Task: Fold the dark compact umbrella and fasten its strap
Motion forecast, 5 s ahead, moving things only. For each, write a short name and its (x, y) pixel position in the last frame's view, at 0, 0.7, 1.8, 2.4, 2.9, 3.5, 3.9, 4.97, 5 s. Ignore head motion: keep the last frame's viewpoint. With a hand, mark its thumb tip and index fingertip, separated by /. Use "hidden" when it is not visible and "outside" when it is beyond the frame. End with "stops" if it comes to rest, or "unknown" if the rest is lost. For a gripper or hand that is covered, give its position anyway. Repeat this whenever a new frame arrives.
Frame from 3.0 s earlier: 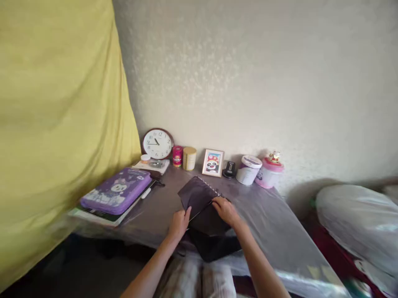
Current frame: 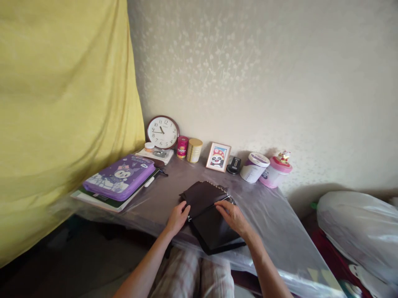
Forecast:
left hand: (190, 205)/(191, 207) (189, 205)/(190, 208) (189, 205)/(190, 208) (190, 204)/(191, 210) (193, 207)/(193, 210) (192, 207)/(190, 215) (189, 205)/(188, 213) stops
right hand: (218, 206)/(214, 205) (230, 247)/(223, 233) (231, 239)/(224, 235) (216, 200)/(211, 198) (201, 183)/(199, 183) (200, 191)/(197, 187) (219, 192)/(216, 191) (226, 239)/(216, 231) (226, 238)/(216, 232)

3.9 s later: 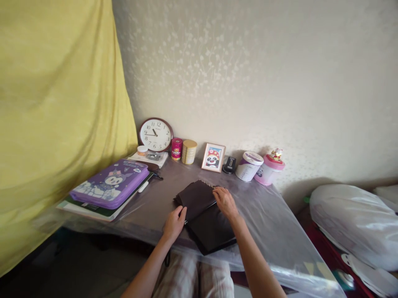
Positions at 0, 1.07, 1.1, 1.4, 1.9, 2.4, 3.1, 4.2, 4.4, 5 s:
right hand: (215, 193)/(212, 193) (224, 240)/(213, 233) (224, 240)/(214, 234) (225, 230)/(220, 230) (211, 204)/(206, 203) (198, 187)/(195, 187) (206, 193)/(205, 192) (217, 250)/(210, 237) (217, 249)/(211, 237) (228, 241)/(221, 236)

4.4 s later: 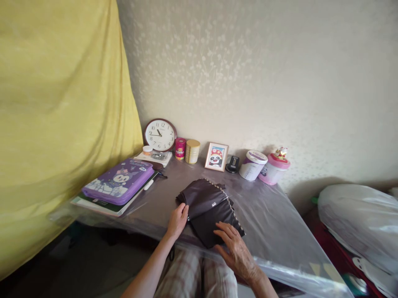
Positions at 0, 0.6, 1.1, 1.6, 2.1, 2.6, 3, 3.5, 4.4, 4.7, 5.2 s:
right hand: (219, 245)/(213, 234) (231, 238)/(224, 233) (224, 209)/(219, 207) (206, 186)/(203, 185) (199, 189)/(194, 185) (216, 200)/(213, 199) (215, 256)/(209, 236) (222, 239)/(214, 232) (218, 206)/(213, 206) (207, 191)/(204, 191) (201, 189)/(198, 185)

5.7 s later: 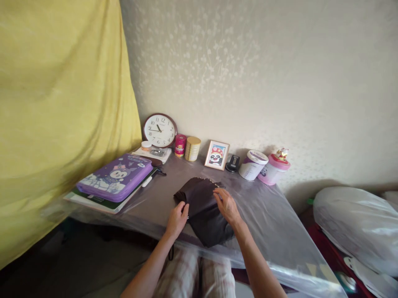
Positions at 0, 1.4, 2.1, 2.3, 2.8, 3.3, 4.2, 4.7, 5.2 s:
left hand: (188, 205)/(186, 213) (187, 204)/(184, 213) (187, 203)/(188, 213) (195, 211)/(189, 210) (192, 207)/(186, 212) (191, 206)/(186, 213) (191, 206)/(187, 213) (190, 206)/(187, 213) (187, 204)/(188, 211)
right hand: (216, 195)/(212, 192) (226, 233)/(219, 231) (206, 191)/(202, 191) (202, 188)/(198, 188) (200, 194)/(198, 194) (213, 232)/(211, 223) (218, 240)/(211, 230) (226, 225)/(220, 223) (208, 193)/(204, 193)

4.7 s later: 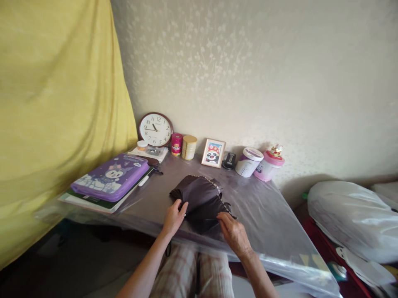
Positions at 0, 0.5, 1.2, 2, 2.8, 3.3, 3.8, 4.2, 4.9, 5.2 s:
left hand: (187, 203)/(183, 210) (183, 201)/(184, 208) (188, 204)/(184, 209) (184, 202)/(183, 209) (184, 203)/(182, 211) (184, 203)/(183, 210) (191, 206)/(185, 210) (190, 205)/(186, 208) (193, 209)/(189, 211) (194, 201)/(188, 214)
right hand: (222, 220)/(216, 218) (204, 190)/(200, 190) (197, 191)/(194, 189) (207, 237)/(204, 222) (214, 223)/(209, 224) (214, 209)/(210, 207) (201, 192)/(198, 192) (201, 195)/(197, 192) (217, 215)/(213, 213) (216, 218)/(212, 215)

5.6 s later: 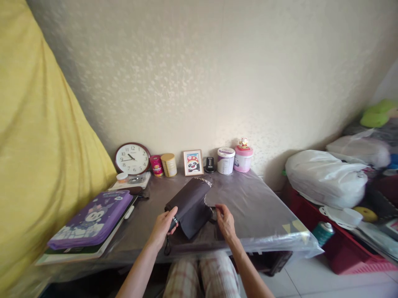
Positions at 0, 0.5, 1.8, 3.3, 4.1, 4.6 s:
dark compact umbrella: (190, 208) (193, 205) (189, 211) (185, 220) (191, 222) (192, 223)
left hand: (178, 207)/(177, 222) (178, 207)/(175, 222) (174, 216)/(172, 230) (183, 230)/(180, 241) (182, 231)/(178, 243) (180, 230)/(180, 245)
right hand: (217, 209)/(215, 207) (211, 210)/(213, 204) (215, 203)/(216, 197) (184, 192)/(186, 188) (217, 205)/(221, 215) (209, 224)/(210, 222)

